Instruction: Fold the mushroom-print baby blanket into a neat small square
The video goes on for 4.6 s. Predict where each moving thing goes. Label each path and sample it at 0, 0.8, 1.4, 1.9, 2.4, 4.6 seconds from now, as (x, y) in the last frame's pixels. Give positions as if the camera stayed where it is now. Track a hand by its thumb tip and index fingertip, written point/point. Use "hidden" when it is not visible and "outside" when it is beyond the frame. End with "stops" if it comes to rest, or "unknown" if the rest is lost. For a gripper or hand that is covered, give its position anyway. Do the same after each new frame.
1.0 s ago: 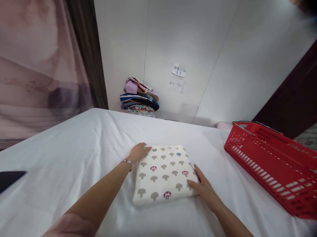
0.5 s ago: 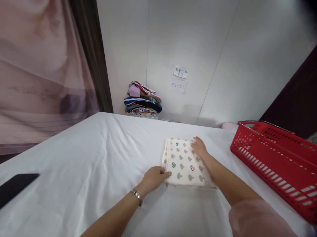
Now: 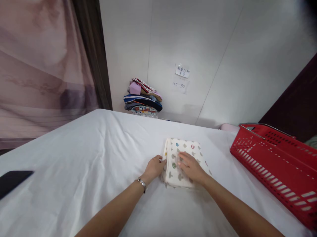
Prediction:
left hand: (165, 160)/(163, 159) (166, 165)/(164, 164) (165, 167)/(165, 167) (165, 170)/(165, 168) (169, 164)/(165, 169) (167, 168)/(165, 170)
right hand: (179, 163)/(176, 155) (167, 162)/(172, 164) (167, 163)/(172, 165) (170, 163)/(170, 164) (169, 160)/(168, 163) unknown

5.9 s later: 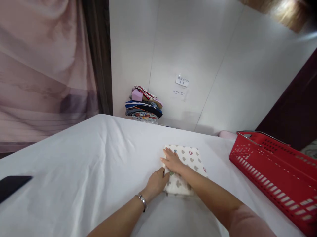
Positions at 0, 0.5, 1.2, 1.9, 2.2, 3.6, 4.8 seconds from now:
mushroom-print baby blanket: (185, 169) (184, 168) (195, 172) (197, 171) stops
left hand: (167, 172)/(166, 176) (168, 170)/(163, 166) (189, 198)/(188, 199) (168, 165)/(170, 163) (169, 164)/(169, 164) (166, 161)/(168, 163) (170, 166)/(173, 164)
right hand: (161, 158)/(163, 150) (200, 176)/(200, 168) (211, 164)/(207, 157) (204, 189)/(199, 183) stops

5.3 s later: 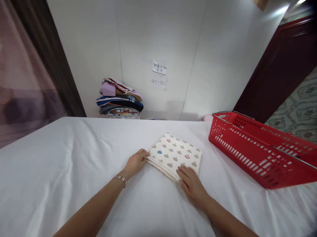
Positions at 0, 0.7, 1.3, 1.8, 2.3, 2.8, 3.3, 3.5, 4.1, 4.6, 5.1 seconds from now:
mushroom-print baby blanket: (175, 156) (174, 161) (173, 162) (174, 163) (175, 163) (143, 154) (142, 155) stops
left hand: (145, 158)/(150, 156) (150, 165)/(149, 169) (165, 161)/(162, 152) (164, 161)/(161, 152) (157, 158)/(150, 151) (126, 151)/(119, 146) (132, 169)/(133, 164) (136, 170)/(138, 168) (134, 168)/(137, 169) (132, 171)/(135, 172) (133, 172)/(136, 171)
right hand: (182, 182)/(175, 172) (195, 166)/(195, 156) (177, 164)/(177, 156) unknown

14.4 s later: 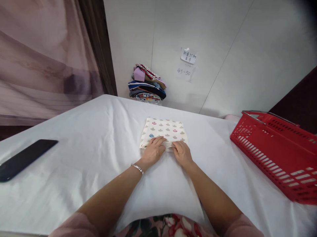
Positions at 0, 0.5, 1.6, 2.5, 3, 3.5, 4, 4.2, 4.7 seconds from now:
left hand: (164, 149)/(164, 152) (164, 148)/(163, 151) (164, 150)/(163, 152) (165, 147)/(165, 147) (161, 149)/(162, 151) (162, 148)/(163, 149) (163, 148)/(164, 147) (164, 148)/(167, 140) (158, 144)/(162, 138)

